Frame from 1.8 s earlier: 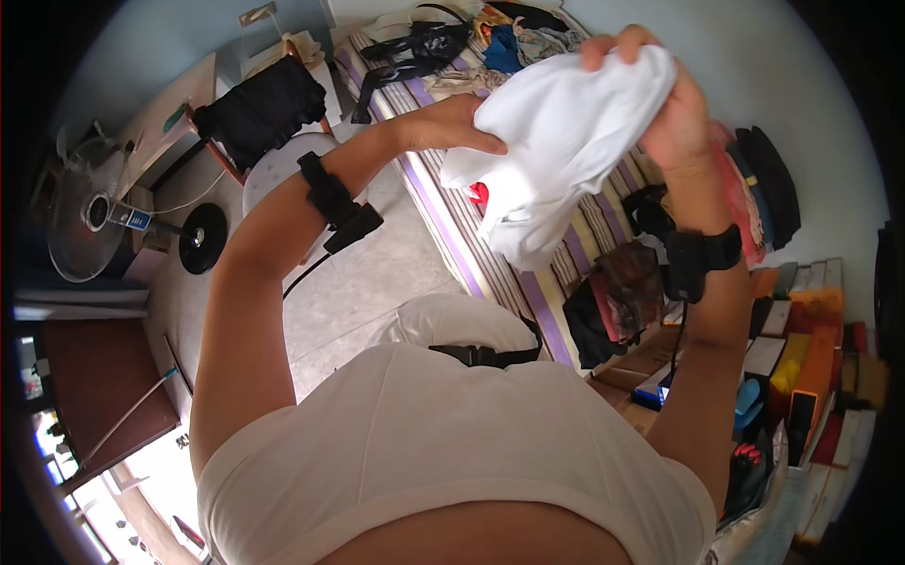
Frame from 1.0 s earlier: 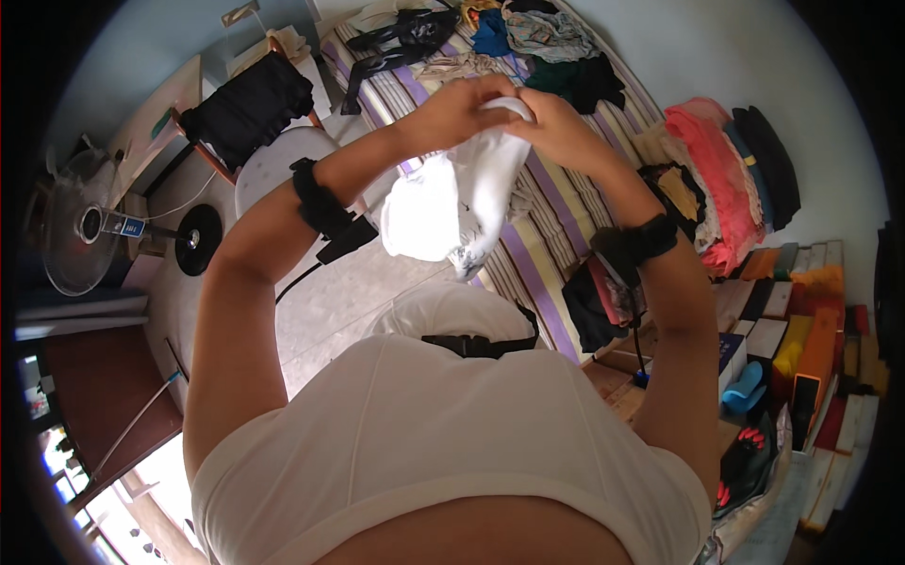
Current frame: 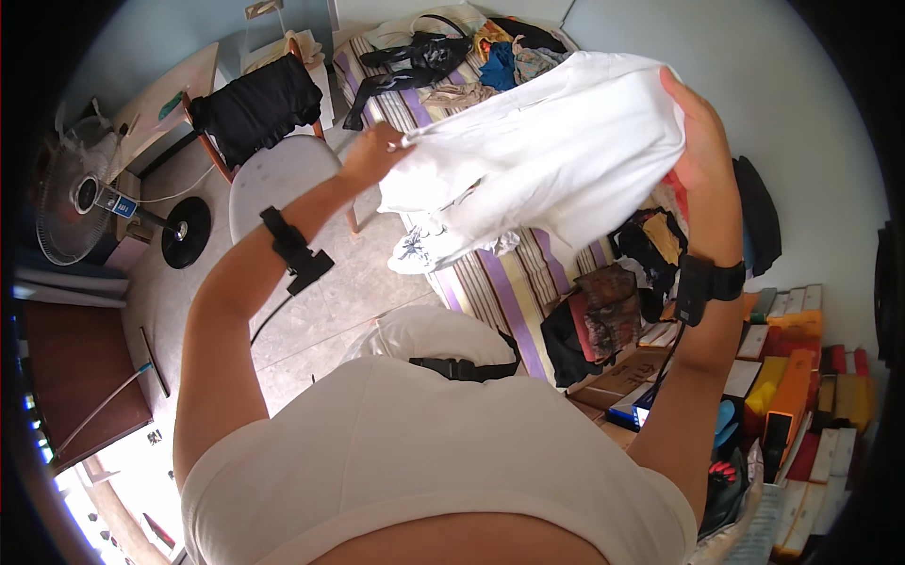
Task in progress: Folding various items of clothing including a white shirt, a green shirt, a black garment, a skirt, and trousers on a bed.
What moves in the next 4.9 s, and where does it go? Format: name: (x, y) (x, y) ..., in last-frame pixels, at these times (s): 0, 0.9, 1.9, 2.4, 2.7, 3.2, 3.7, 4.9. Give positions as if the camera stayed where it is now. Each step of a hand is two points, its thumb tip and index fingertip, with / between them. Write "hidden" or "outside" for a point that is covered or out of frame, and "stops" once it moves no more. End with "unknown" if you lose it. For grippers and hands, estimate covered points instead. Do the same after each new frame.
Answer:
white shirt: (544, 155) (473, 213) (454, 165) (440, 143) (434, 137) (433, 163) (489, 134) (628, 175)
left hand: (409, 146)/(403, 138) (486, 169)/(489, 156) (424, 56)/(427, 60) (414, 68)/(424, 76) (408, 62)/(422, 71) (368, 75)/(379, 78) (344, 47)/(356, 38) (566, 114)/(590, 113)
right hand: (667, 74)/(645, 74) (488, 173)/(487, 156) (493, 217)/(489, 206) (471, 251)/(465, 239) (466, 219)/(462, 204) (502, 188)/(502, 185) (604, 145)/(612, 105) (696, 245)/(702, 234)

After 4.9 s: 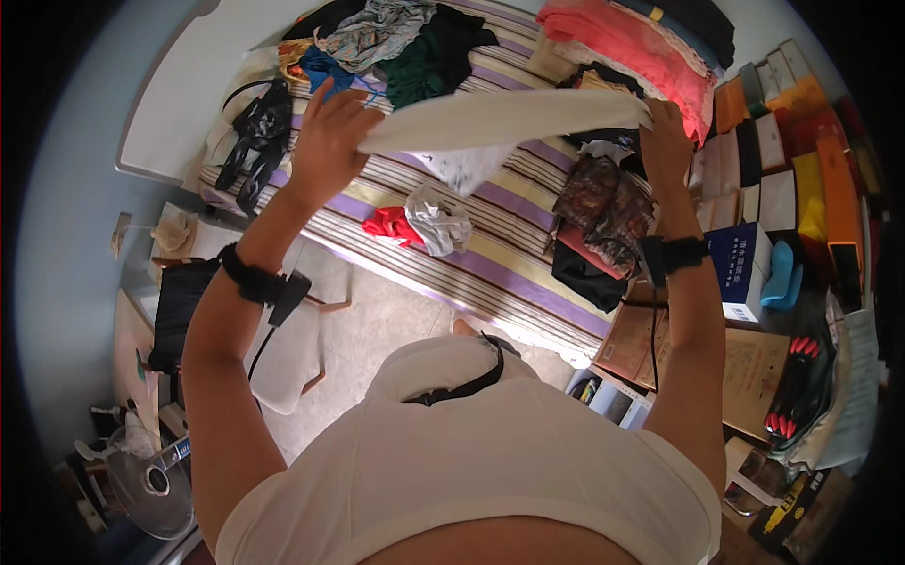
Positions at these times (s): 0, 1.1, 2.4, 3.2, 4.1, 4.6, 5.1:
white shirt: (495, 124) (443, 243) (458, 200) (632, 186) (614, 216) stops
dark green shirt: (420, 68) (420, 68) (420, 68) (420, 68) (415, 87) (415, 64) (398, 85)
left hand: (362, 138)/(380, 114) (403, 315)/(410, 312) (416, 201)/(418, 204) (588, 189)/(586, 186) (411, 146)/(404, 139) (440, 156)/(430, 165) (402, 173)/(413, 182)
right hand: (647, 123)/(645, 103) (449, 289)/(432, 275) (476, 236)/(475, 233) (670, 232)/(672, 223) (566, 252)/(577, 231) (463, 187)/(465, 191) (434, 186)/(432, 190)

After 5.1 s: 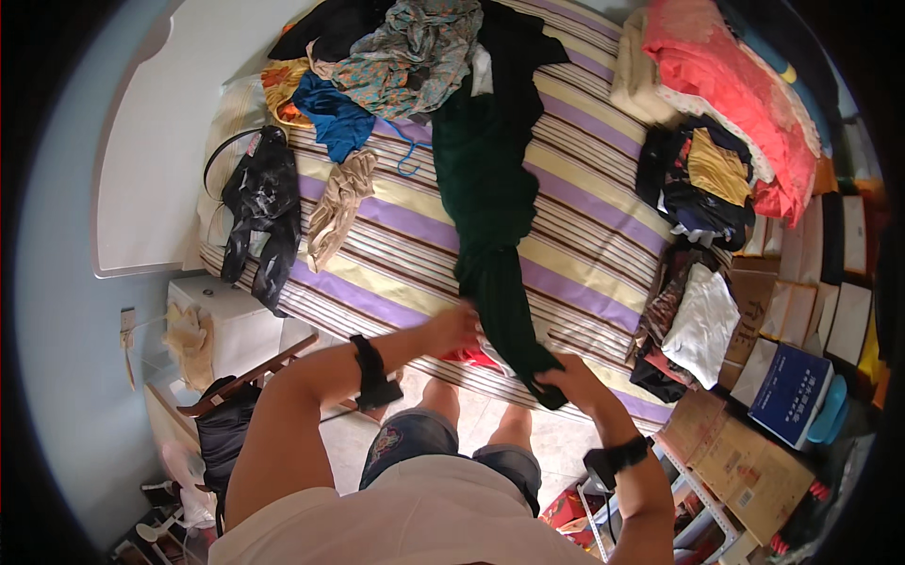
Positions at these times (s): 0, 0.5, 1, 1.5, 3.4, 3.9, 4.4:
dark green shirt: (488, 212) (542, 313) (576, 428) (603, 438) (326, 416) (410, 443) (410, 475)
left hand: (487, 320)/(499, 326) (551, 375)/(573, 357) (514, 500)/(526, 478) (542, 504)/(559, 449) (392, 540)/(378, 508) (272, 488)/(279, 471) (201, 513)/(213, 493)
right hand: (542, 379)/(535, 371) (579, 418)/(561, 409) (644, 431)/(627, 417) outside unknown

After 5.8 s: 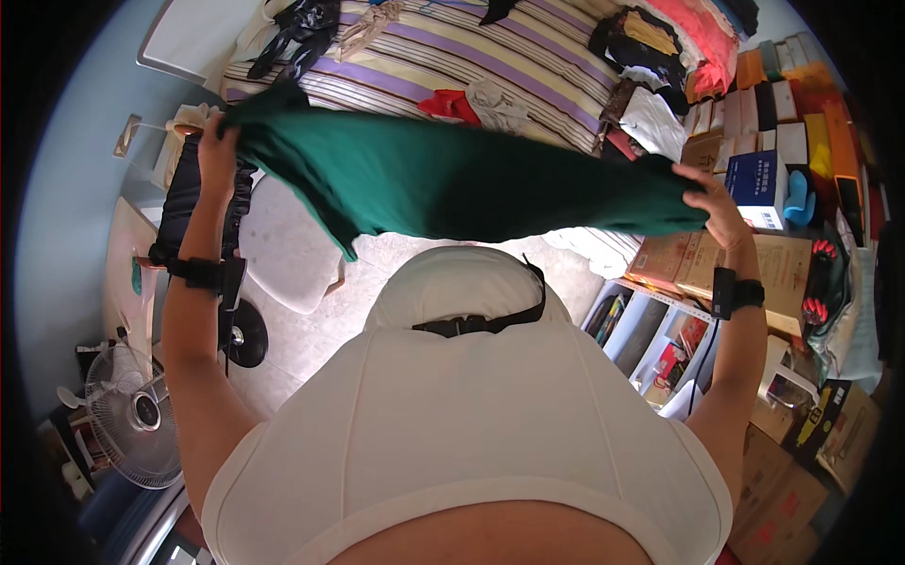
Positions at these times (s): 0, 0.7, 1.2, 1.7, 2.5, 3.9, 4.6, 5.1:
dark green shirt: (460, 177) (466, 213) (469, 203) (447, 137) (475, 155) (591, 6) (516, 93) (516, 74)
left hand: (239, 128)/(238, 118) (275, 227)/(289, 208) (288, 147)/(280, 172) (425, 95)/(432, 123) (467, 75)/(482, 70) outside (446, 109)/(445, 103) (454, 57)/(438, 53)
right hand: (687, 204)/(673, 174) (657, 257)/(648, 234) (643, 189)/(641, 204) (465, 100)/(480, 130) (495, 115)/(494, 111) (706, 50)/(698, 27) (570, 155)/(559, 148) (570, 86)/(579, 79)

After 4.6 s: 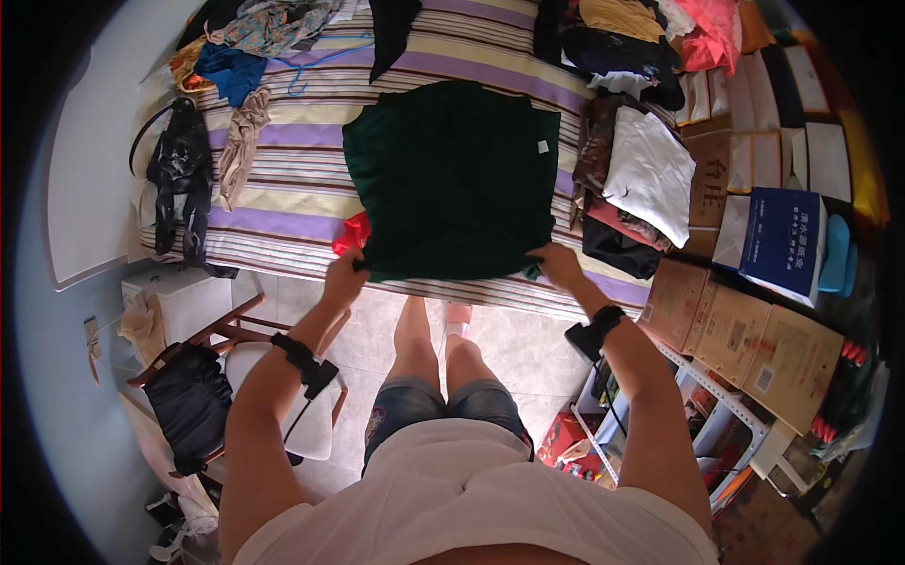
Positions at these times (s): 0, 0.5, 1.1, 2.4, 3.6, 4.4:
dark green shirt: (452, 181) (448, 137) (457, 131) (510, 145) (538, 107) (538, 107)
black garment: (393, 28) (393, 28) (393, 28) (393, 28) (406, 4) (437, 111)
left hand: (364, 269)/(360, 259) (355, 158)/(335, 151) (408, 135)/(403, 132) (505, 143)/(504, 142) (403, 70)/(378, 61) (398, 187)/(398, 186)
right hand: (543, 262)/(528, 252) (526, 148)/(537, 130) (499, 241)/(506, 233) (535, 171)/(517, 165) (492, 220)/(490, 215) (466, 183)/(461, 181)

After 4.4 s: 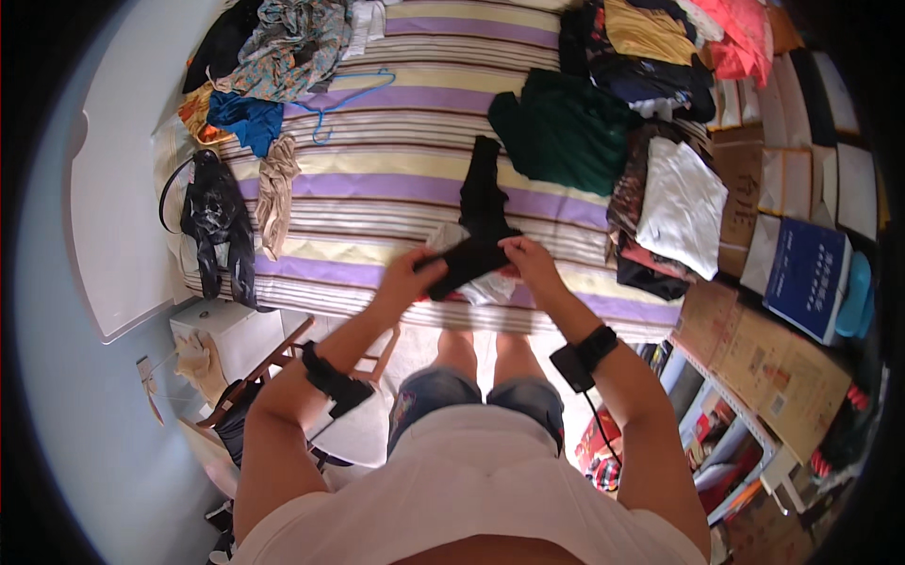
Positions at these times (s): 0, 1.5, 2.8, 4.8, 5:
black garment: (478, 233) (654, 536) (618, 555) (601, 536) (572, 531)
left hand: (444, 269)/(443, 263) (717, 450)/(720, 432) (662, 492)/(655, 484) (574, 483)/(622, 465) (591, 458)/(614, 432)
right hand: (505, 248)/(500, 244) (695, 537)/(698, 529) (628, 540)/(635, 521) (621, 513)/(628, 504) (594, 506)/(602, 498)

